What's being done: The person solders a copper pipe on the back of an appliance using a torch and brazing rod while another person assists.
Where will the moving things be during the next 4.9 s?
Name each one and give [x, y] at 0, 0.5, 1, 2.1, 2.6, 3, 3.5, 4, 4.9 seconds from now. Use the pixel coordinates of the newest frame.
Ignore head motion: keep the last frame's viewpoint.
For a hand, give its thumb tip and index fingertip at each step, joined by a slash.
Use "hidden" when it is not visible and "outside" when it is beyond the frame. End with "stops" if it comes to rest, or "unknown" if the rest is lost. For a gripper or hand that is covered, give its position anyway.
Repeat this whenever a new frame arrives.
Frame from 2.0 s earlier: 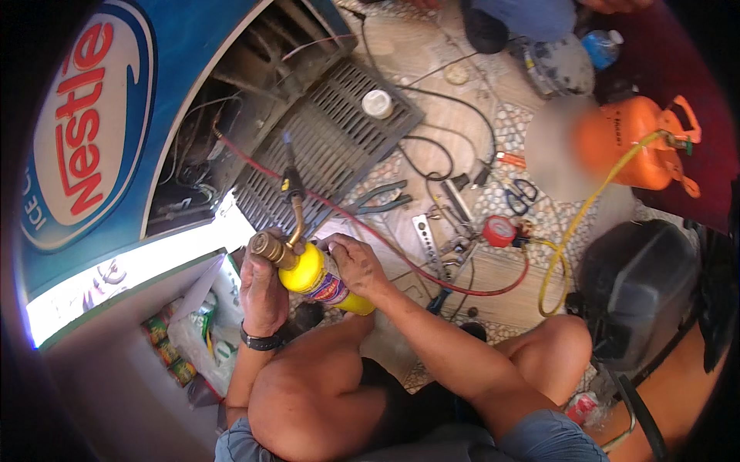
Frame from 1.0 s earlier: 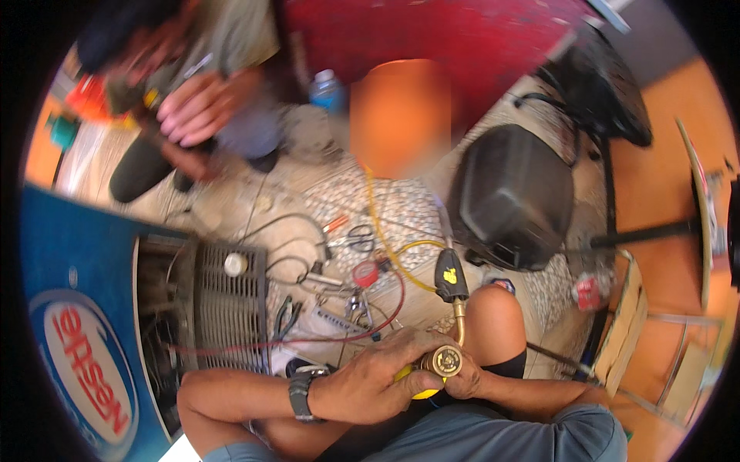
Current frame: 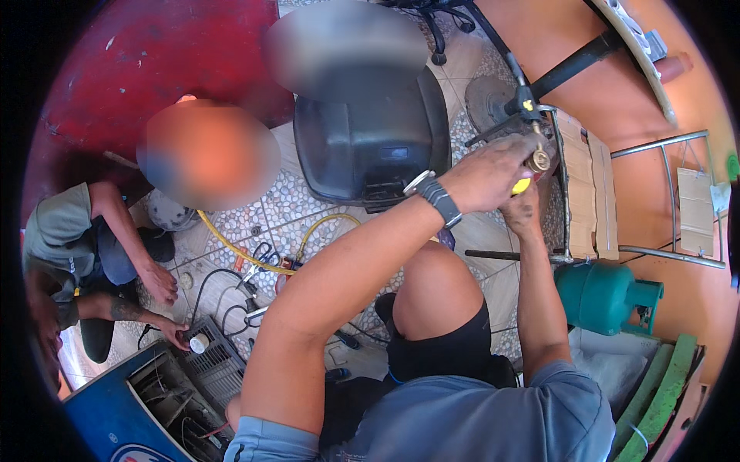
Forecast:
yellow gas torch with brass head: [523, 176] [478, 168] [478, 179] [483, 184] stops
black power plug with cord: [247, 288] [247, 288] [247, 288] [247, 288] [247, 288] [255, 275] [264, 261] [262, 272] [250, 275]
left hand: [531, 174]/[536, 138] [324, 306]/[323, 288] [336, 343]/[325, 325] unknown
right hand: [487, 195]/[502, 172] [469, 186]/[481, 172] [481, 191]/[492, 177] [460, 224]/[468, 217] [300, 234]/[302, 228] [263, 283]/[254, 274] [265, 272]/[260, 266] [261, 284]/[262, 262] [249, 293]/[246, 278]

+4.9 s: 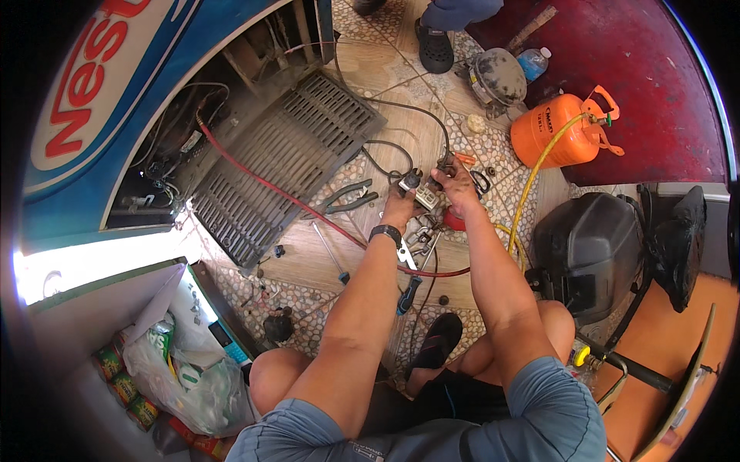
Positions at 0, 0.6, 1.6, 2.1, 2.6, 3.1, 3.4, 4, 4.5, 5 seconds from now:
black power plug with cord: [445, 169] [449, 175] [442, 178] [441, 177] [446, 173] [446, 179] [446, 176] [446, 188] [464, 180] [445, 190]
left hand: [410, 190]/[404, 182] [418, 184]/[406, 187] [424, 184]/[411, 188] [425, 184]/[404, 187] [404, 169]/[390, 176] [256, 131]/[234, 130] [313, 147]/[292, 137] [460, 248]/[448, 232] [263, 121]/[272, 113] [238, 123]/[239, 121]
right hand: [427, 170]/[435, 162] [434, 179]/[442, 170] [432, 182]/[442, 173] [433, 182]/[440, 173] [440, 178]/[447, 170] [436, 181]/[443, 174] [440, 177]/[444, 170] [440, 186]/[444, 183] [455, 182]/[464, 173] [453, 190]/[460, 180]

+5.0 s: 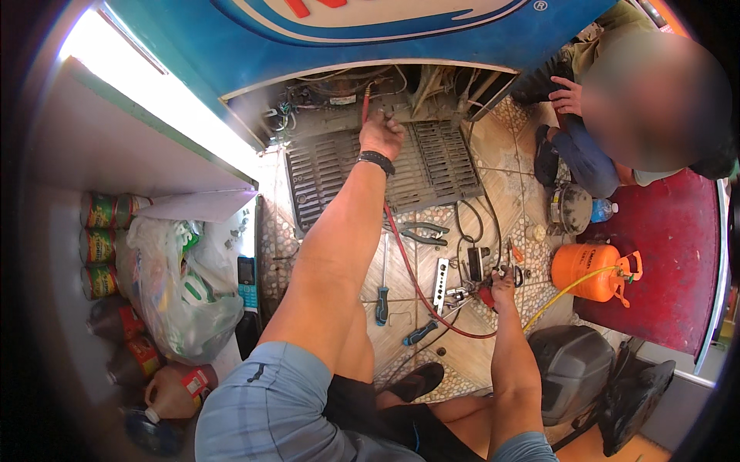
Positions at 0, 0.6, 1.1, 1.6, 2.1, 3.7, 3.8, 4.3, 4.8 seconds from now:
left hand: [381, 113]/[384, 113] [525, 288]/[523, 280] [539, 261]/[534, 259] [516, 262]/[512, 253] outside [347, 114]/[331, 105] [335, 124]/[320, 116] [304, 217]/[300, 208] [352, 264]/[342, 242]
right hand: [493, 271]/[501, 267] [496, 270]/[497, 266] [496, 322]/[501, 320] [460, 317]/[463, 308] [452, 296]/[455, 291] [471, 349]/[475, 336] [467, 336]/[471, 325] [449, 299]/[454, 295] [428, 279]/[419, 275]

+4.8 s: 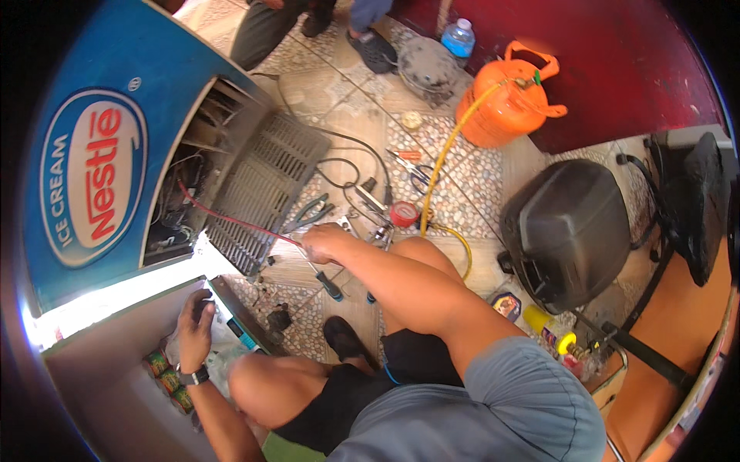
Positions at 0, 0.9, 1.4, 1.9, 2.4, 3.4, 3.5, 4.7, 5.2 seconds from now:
yellow gas torch with brass head: [557, 338] hidden hidden hidden hidden [556, 334] [557, 337] [411, 198] [261, 231]
thin brazing rod: hidden hidden hidden hidden hidden hidden hidden [514, 328] [532, 306]
left hand: [209, 303]/[207, 293] [279, 298]/[279, 295] [282, 312]/[283, 308] [275, 345]/[272, 343] [278, 291]/[279, 289] [338, 182]/[341, 178] [354, 187]/[357, 183] [469, 288]/[502, 204] [310, 293]/[302, 201]
right hand: [316, 252]/[313, 252] [339, 249]/[348, 241] [341, 247]/[347, 238] [343, 252]/[350, 242] [345, 243]/[356, 237] [569, 341]/[582, 350] [569, 343]/[580, 352] [530, 327]/[529, 326] [558, 308]/[535, 301]

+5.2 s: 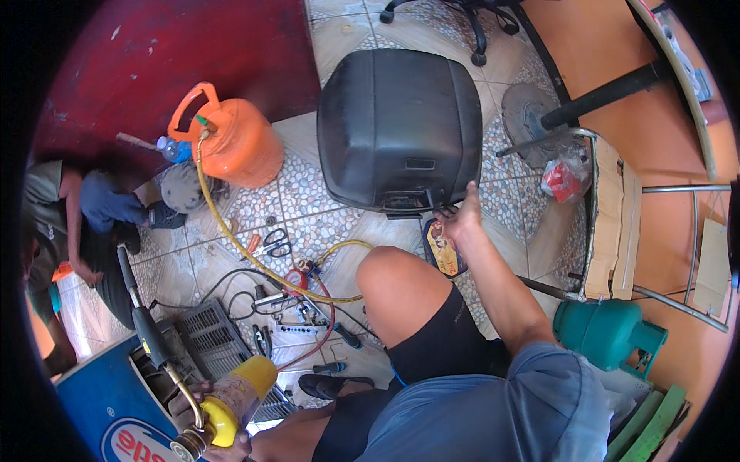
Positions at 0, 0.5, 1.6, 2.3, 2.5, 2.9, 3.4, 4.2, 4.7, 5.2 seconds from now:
yellow gas torch with brass head: [225, 410] [237, 411] [279, 429] [284, 430] [288, 431] [283, 432] [291, 435] [275, 443] stops
black hard tool case with hinged lid: [400, 131] [239, 336] stops
orange lighter: [253, 244] [253, 244] [253, 244] [253, 244] [253, 244] [253, 244] [258, 241] [264, 238] [220, 378] [212, 397]
thin brazing rod: [460, 202] [437, 171] [254, 285] hidden hidden hidden hidden hidden hidden hidden
left hand: [246, 431]/[194, 395] [254, 428]/[207, 399] [275, 429]/[266, 424] [278, 430]/[268, 428] [277, 434]/[271, 433] [279, 430]/[268, 437] [282, 442]/[278, 439] [267, 458]/[264, 447] [269, 451]/[263, 440] [273, 453]/[266, 444]
right hand: [476, 179]/[460, 194] [439, 148]/[434, 142] [277, 294]/[270, 282] [265, 420]/[254, 420] [272, 419]/[266, 416] [268, 418]/[257, 425] [254, 249]/[251, 245] [270, 233]/[263, 224] [212, 369]/[221, 368] [202, 390]/[217, 390]

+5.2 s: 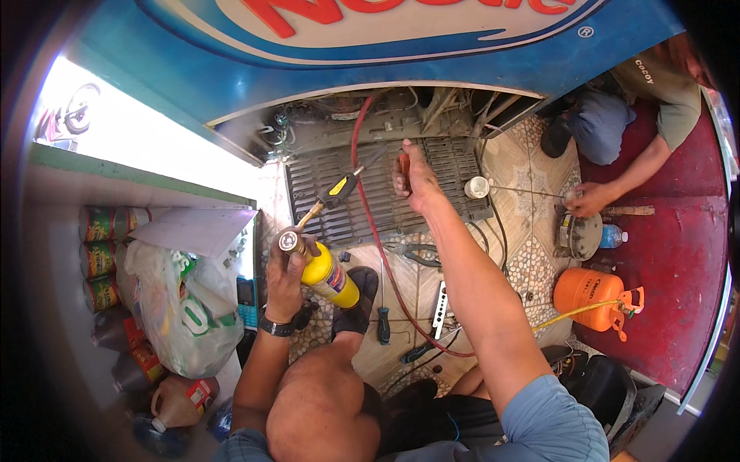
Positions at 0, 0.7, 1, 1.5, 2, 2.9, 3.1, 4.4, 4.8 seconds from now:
yellow gas torch with brass head: [321, 268] [323, 268] [328, 254] [339, 239] [351, 243] [356, 236] [361, 234] stops
orange lighter: [405, 165] [408, 218] [429, 287] stops
thin brazing rod: hidden hidden hidden [469, 290] [507, 286] [463, 292] [461, 274] stops
left hand: [296, 254]/[300, 229] [295, 256]/[301, 232] [302, 223]/[303, 210] [316, 205]/[321, 187] [325, 211]/[321, 196] [348, 215]/[344, 198] [350, 213]/[354, 193] [355, 217]/[349, 203] [347, 213]/[347, 190]
right hand: [406, 141]/[400, 169] [419, 195]/[402, 217] [422, 287]/[431, 284] [461, 294]/[470, 282] [504, 291]/[509, 289] [462, 295]/[467, 291] [452, 280]/[456, 280] stops

